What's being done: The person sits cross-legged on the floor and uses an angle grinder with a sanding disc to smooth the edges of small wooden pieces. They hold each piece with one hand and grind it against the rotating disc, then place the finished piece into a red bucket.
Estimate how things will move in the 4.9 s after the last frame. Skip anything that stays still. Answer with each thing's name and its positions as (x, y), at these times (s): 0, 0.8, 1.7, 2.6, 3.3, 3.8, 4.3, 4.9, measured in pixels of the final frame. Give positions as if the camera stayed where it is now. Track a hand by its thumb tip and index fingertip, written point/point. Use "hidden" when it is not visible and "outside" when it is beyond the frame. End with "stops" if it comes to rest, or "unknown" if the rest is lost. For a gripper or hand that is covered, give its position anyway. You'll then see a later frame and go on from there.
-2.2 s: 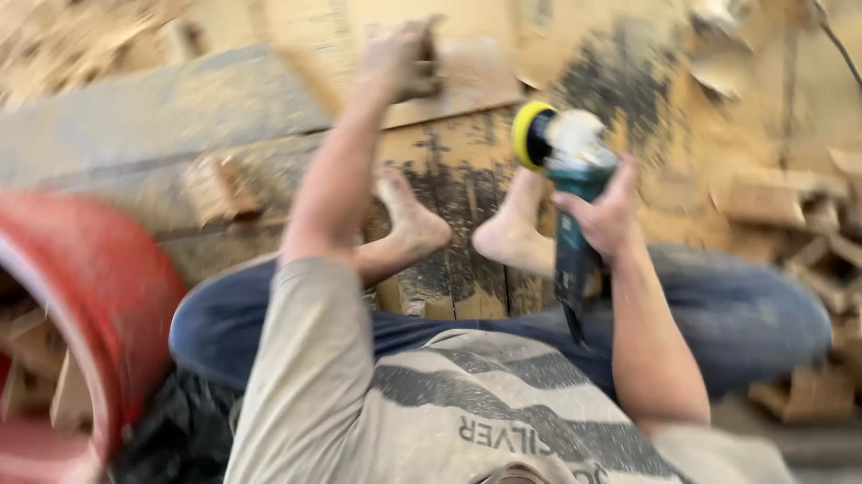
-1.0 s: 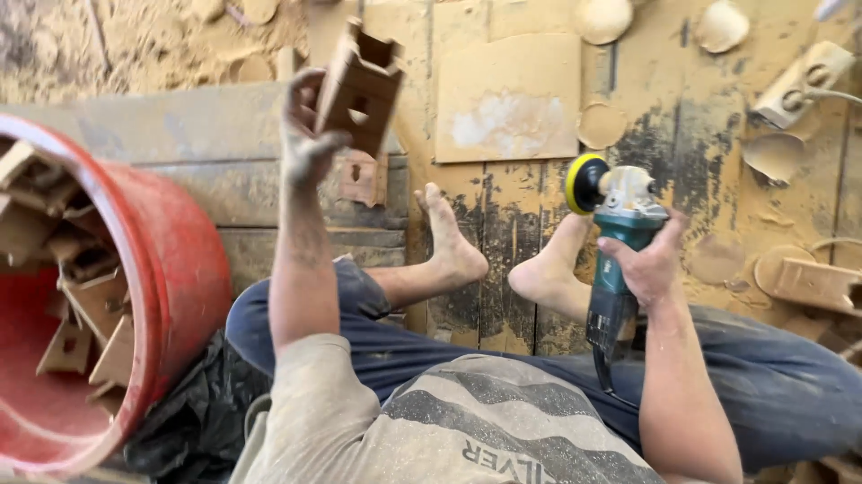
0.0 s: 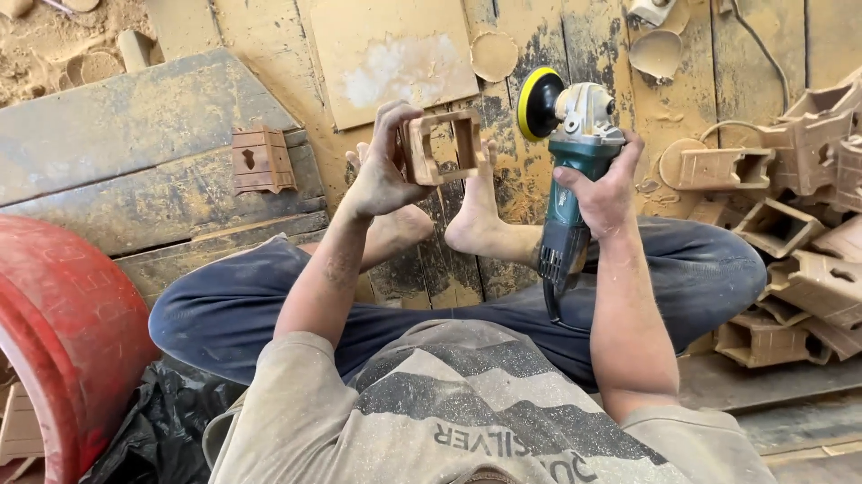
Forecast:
teal angle grinder with yellow sanding disc: (579, 164) (580, 179) (553, 175) (547, 178) (563, 175) (533, 165) (483, 166) (533, 153)
hollow wooden box with cutout: (443, 147) (383, 63) (382, 55) (385, 52) (406, 102) (426, 146) (419, 145) (428, 137)
left hand: (435, 181)/(417, 111) (413, 38)/(389, 52) (374, 84)/(379, 24) (374, 83)/(382, 20) (396, 123)/(410, 80) (430, 167)/(415, 130) (434, 169)/(416, 131) (437, 163)/(418, 126)
right hand: (535, 169)/(598, 130) (558, 184)/(611, 148) (531, 182)/(580, 139) (527, 186)/(574, 143) (534, 178)/(586, 141) (507, 175)/(556, 125) (466, 181)/(497, 128) (511, 167)/(552, 120)

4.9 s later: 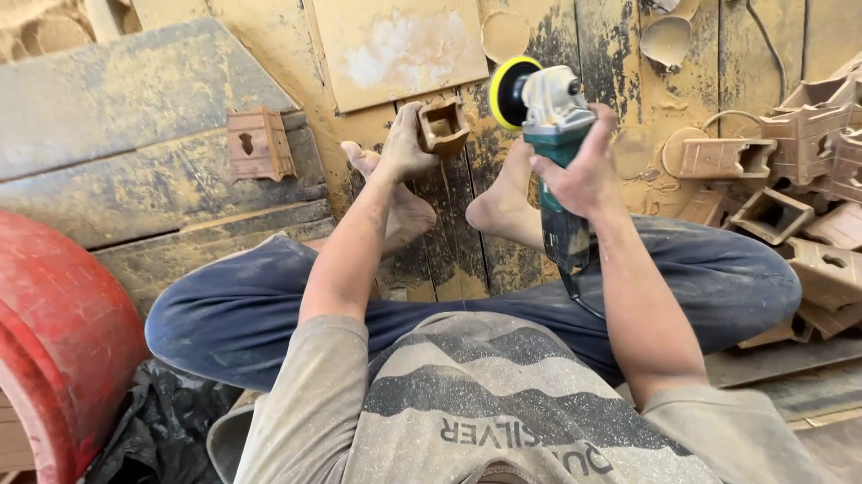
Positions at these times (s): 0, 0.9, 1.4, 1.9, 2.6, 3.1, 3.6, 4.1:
teal angle grinder with yellow sanding disc: (558, 145) (574, 145) (574, 151) (566, 152) (569, 152) (568, 143) (532, 169) (506, 180)
hollow wooden box with cutout: (442, 125) (366, 47) (393, 52) (393, 55) (401, 45) (405, 63) (429, 130) (431, 127)
left hand: (446, 152)/(426, 112) (421, 73)/(403, 53) (383, 85)/(382, 14) (389, 90)/(379, 15) (414, 80)/(399, 5) (392, 67)/outside (427, 153)/(417, 111) (428, 148)/(421, 112)
right hand: (533, 159)/(580, 111) (552, 152)/(603, 110) (553, 158)/(605, 113) (545, 159)/(595, 116) (548, 158)/(599, 111) (547, 154)/(595, 109) (519, 182)/(547, 130) (495, 197)/(526, 123)

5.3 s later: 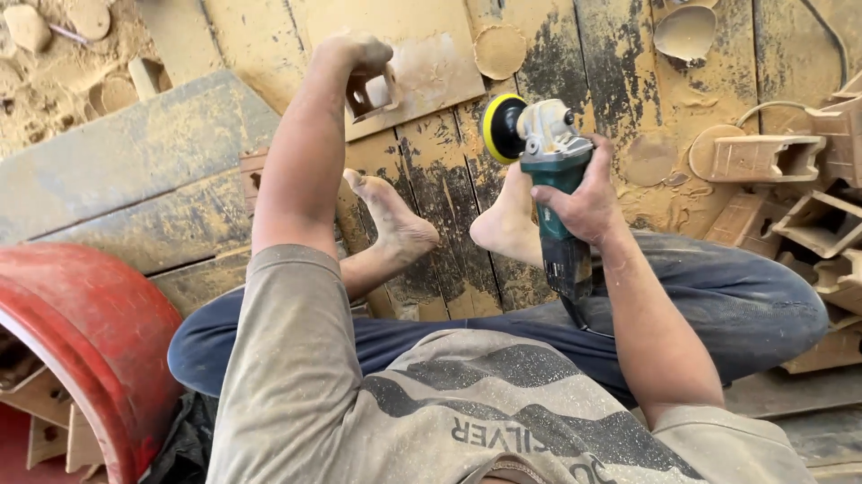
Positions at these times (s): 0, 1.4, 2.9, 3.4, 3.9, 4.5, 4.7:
teal angle grinder with yellow sanding disc: (556, 180) (553, 187) (541, 188) (501, 209) (539, 198) (574, 179) (572, 174)
hollow wooden box with cutout: (372, 89) (383, 87) (432, 144) (442, 148) (443, 145) (375, 96) (371, 98)
left hand: (384, 55)/(380, 74) (388, 116)/(374, 58) (441, 173)/(415, 128) (441, 166)/(426, 132) (439, 170)/(427, 129) (396, 61)/(380, 76) (397, 67)/(377, 80)
right hand: (536, 192)/(582, 140) (534, 199)/(578, 146) (525, 198)/(561, 148) (488, 224)/(517, 151) (519, 211)/(551, 157) (553, 189)/(597, 139) (551, 187)/(596, 139)

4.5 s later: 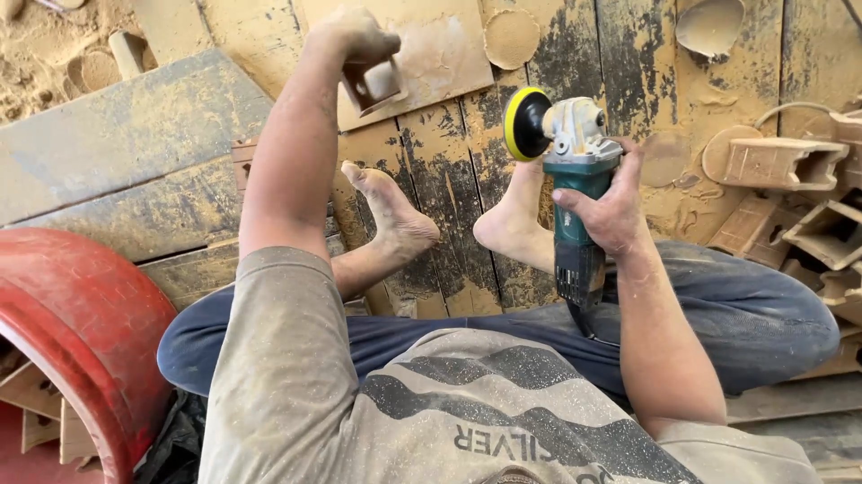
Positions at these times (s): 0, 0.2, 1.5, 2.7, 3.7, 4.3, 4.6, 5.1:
teal angle grinder with yellow sanding disc: (580, 183) (578, 177) (579, 192) (544, 189) (503, 180) (538, 200) (536, 269) (566, 260)
hollow wooden box with cutout: (372, 81) (368, 82) (379, 75) (212, 196) (170, 226) stops
hollow wooden box with cutout: hidden hidden hidden hidden outside outside (267, 231) (416, 171)
left hand: (394, 44)/(377, 60) (396, 51)/(373, 64) (381, 110)/(364, 30) (240, 222)/(199, 210) outside outside (242, 213)/(211, 209) (415, 162)/(430, 129)
right hand: (558, 192)/(607, 141) (556, 191)/(605, 140) (555, 200)/(607, 149) (525, 199)/(570, 148) (482, 192)/(519, 130) (517, 211)/(549, 156) (495, 280)/(531, 239) (524, 272)/(588, 222)

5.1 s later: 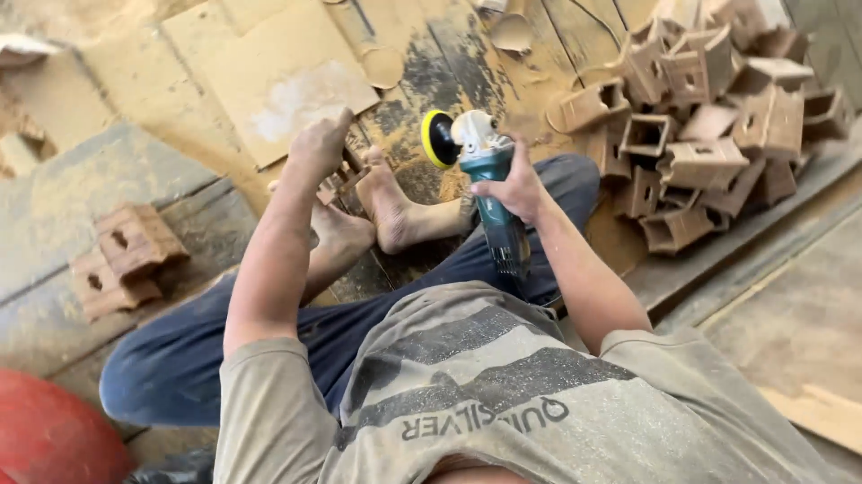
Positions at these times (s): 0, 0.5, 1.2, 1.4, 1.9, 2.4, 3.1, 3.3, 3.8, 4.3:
teal angle grinder with yellow sanding disc: (489, 172) (470, 178) (449, 187) (446, 193) (448, 198) (448, 196) (430, 195) (426, 195) (425, 195) (434, 186)
hollow wooden box with cutout: (343, 164) (334, 169) (334, 171) (337, 169) (341, 173) (344, 177) (350, 183) stops
left hand: (341, 156)/(346, 123) (327, 153)/(344, 149) (337, 150)/(342, 138) (340, 138)/(346, 137) unknown
right hand: (461, 193)/(494, 138) (453, 196)/(475, 141) (436, 207)/(447, 152) (434, 209)/(441, 157) (433, 211)/(438, 158) (436, 211)/(442, 158) (420, 211)/(419, 158) (418, 210)/(418, 157) (418, 211)/(418, 160) (425, 204)/(428, 155)

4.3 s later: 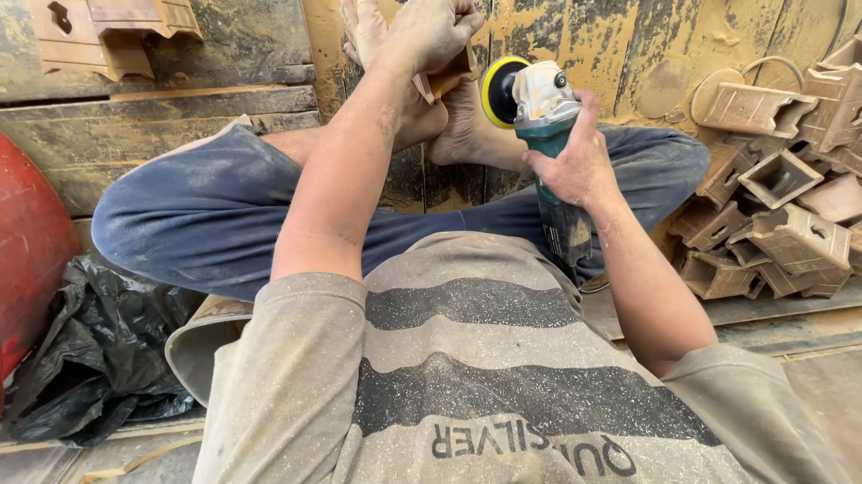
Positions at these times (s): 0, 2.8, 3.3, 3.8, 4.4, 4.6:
teal angle grinder with yellow sanding disc: (551, 141) (528, 162) (529, 159) (522, 158) (552, 169) (571, 177)
hollow wooden box with cutout: (446, 70) (455, 74) (460, 69) (464, 65) (454, 72) (456, 26)
left hand: (478, 17)/(455, 39) (427, 23)/(418, 21) unknown
right hand: (528, 156)/(567, 98) (507, 174)/(539, 116) (506, 173)/(544, 111) (505, 172)/(539, 111) (529, 186)/(571, 127) (547, 191)/(599, 138)

